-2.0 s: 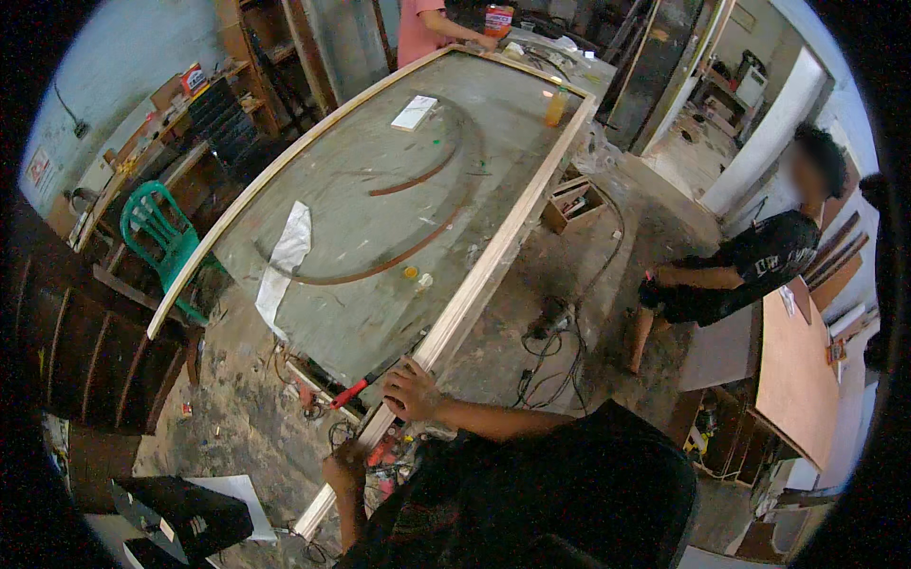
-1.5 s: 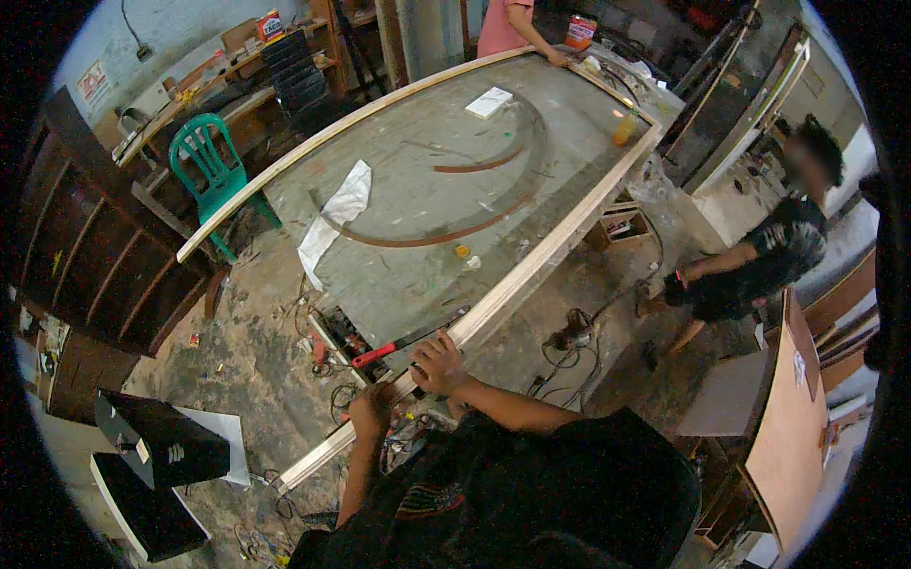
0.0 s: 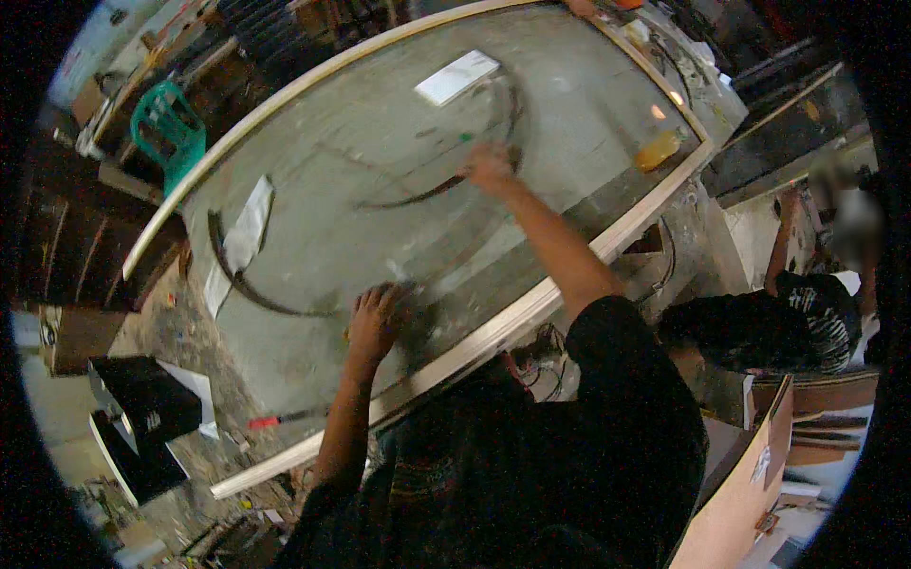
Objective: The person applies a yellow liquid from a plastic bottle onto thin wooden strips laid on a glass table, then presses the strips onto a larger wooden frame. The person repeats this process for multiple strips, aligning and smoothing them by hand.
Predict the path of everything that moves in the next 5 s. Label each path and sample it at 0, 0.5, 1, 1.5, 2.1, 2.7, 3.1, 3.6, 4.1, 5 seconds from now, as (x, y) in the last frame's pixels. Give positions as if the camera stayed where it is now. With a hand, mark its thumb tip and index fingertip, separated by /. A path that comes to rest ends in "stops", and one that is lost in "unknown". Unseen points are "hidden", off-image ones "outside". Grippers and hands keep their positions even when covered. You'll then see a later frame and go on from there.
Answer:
plastic bottle of yellow liquid: (658, 151) (658, 151) (658, 151) (658, 151) (655, 149) (706, 94) (704, 77) (705, 60) (712, 58) (705, 66)
short dark wooden strip: (467, 176) (521, 218) (515, 238) (546, 204) (557, 194) (577, 179) stops
long curved dark wooden strip: (342, 313) (390, 246) (399, 231) stops
left hand: (400, 315)/(397, 289) (380, 232)/(370, 223) (447, 257)/(443, 243) (404, 297)/(389, 293) (470, 259)/(459, 261) (533, 217)/(524, 214) (544, 221)/(527, 215) (540, 218)/(527, 215) (535, 221)/(520, 223) (516, 205)/(507, 210)
right hand: (462, 172)/(460, 159) (510, 220)/(512, 211) (527, 244)/(521, 236) (585, 198)/(579, 191) (659, 144)/(650, 141) (705, 77)/(702, 71) (706, 63)/(702, 51) (712, 48)/(703, 29) (732, 40)/(707, 25) (738, 44)/(717, 42)

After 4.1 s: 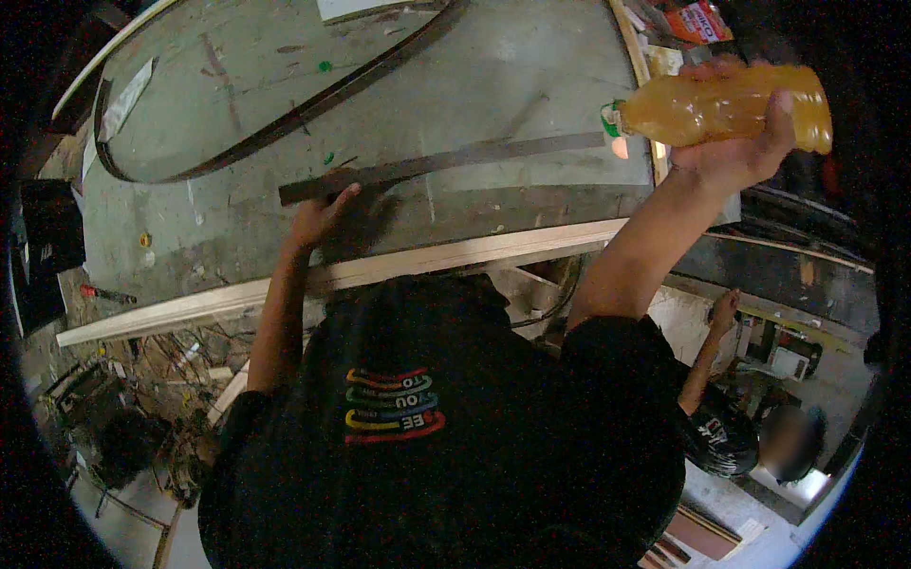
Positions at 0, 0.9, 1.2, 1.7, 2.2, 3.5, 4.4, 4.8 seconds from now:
plastic bottle of yellow liquid: (723, 110) (708, 122) (745, 119) hidden hidden (469, 133) (573, 143) (538, 135)
short dark wooden strip: (444, 161) (444, 159) (445, 162) (461, 164) (465, 166) (425, 161) (447, 158) (445, 156)
left hand: (355, 188)/(350, 182) (334, 162)/(336, 162) (320, 154)/(326, 147) (333, 165)/(336, 163) (338, 159)/(343, 159) (336, 168)/(337, 183) (320, 168)/(322, 179) (323, 167)/(320, 179)
right hand: (779, 101)/(747, 57) (783, 130)/(751, 102) (818, 125)/(768, 60) unknown

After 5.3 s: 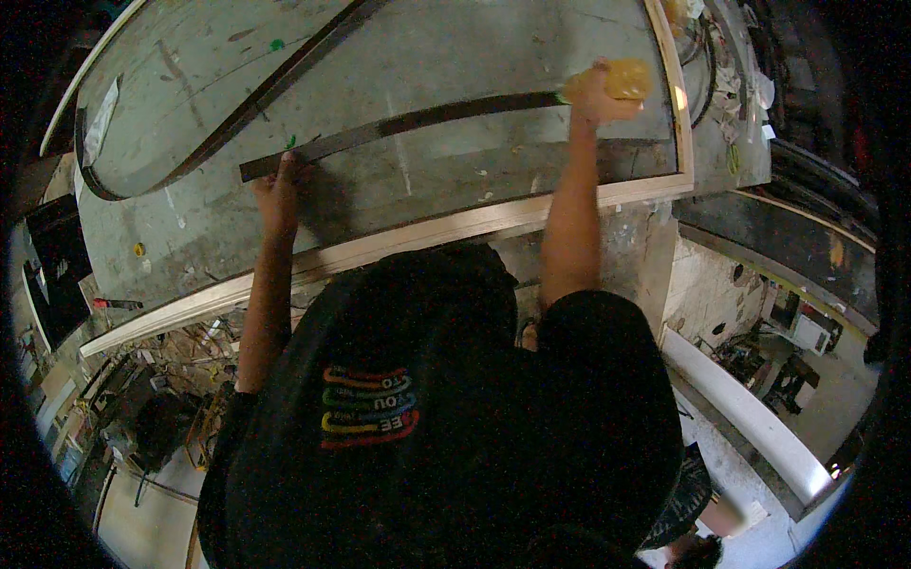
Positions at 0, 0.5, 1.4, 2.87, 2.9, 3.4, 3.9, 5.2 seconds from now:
plastic bottle of yellow liquid: (612, 83) (635, 93) (632, 103) (449, 114) (425, 119) (488, 108) (435, 126) (367, 170)
short dark wooden strip: (427, 115) (428, 115) (418, 120) (389, 136) (373, 141) (366, 140) (333, 155) (356, 140)
left hand: (291, 154)/(296, 165) (287, 155)/(289, 165) (290, 152)/(297, 162) (286, 185)/(280, 181) (287, 186)/(281, 181) (270, 219)/(281, 193) (270, 230)/(280, 207) (267, 242)/(272, 206)
right hand: (597, 58)/(623, 70) (630, 64)/(656, 83) (639, 88)/(651, 92) (405, 105)/(450, 84) (381, 113)/(423, 89) (451, 99)/(493, 85) (391, 119)/(425, 107) (324, 168)/(352, 149)

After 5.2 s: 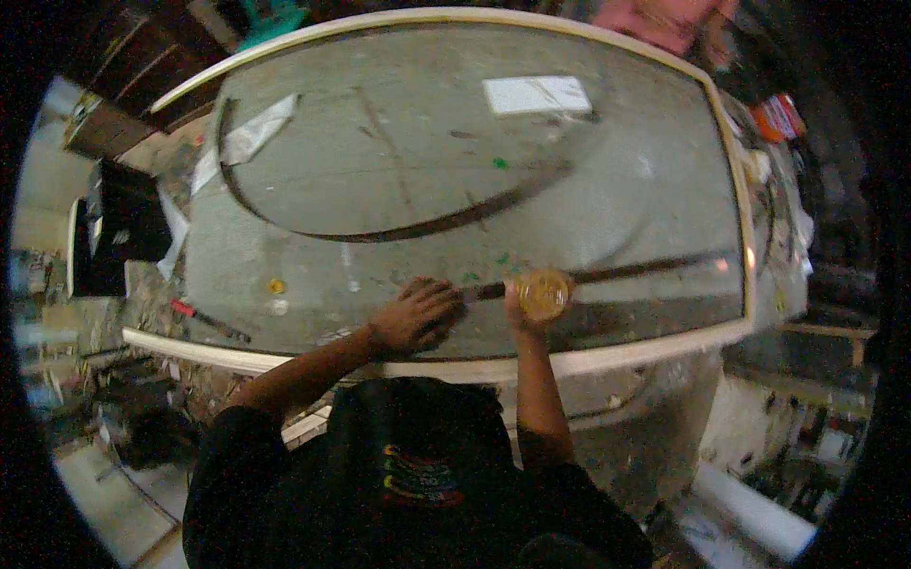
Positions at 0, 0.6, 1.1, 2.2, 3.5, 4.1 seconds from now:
plastic bottle of yellow liquid: (541, 294) (543, 279) (464, 301) (470, 311) (566, 315) (567, 292)
short dark wooden strip: (587, 276) (583, 279) (568, 279) (568, 279) (627, 303) (631, 308)
left hand: (440, 332)/(459, 302) (442, 327)/(458, 299) (428, 270)/(434, 245) (493, 282)/(531, 235) (477, 317)/(474, 264) (474, 262)/(470, 243)
right hand: (503, 282)/(530, 273) (511, 276)/(546, 261) (428, 291)/(463, 277) (425, 305)/(462, 281) (600, 306)/(579, 295) (575, 291)/(565, 277)

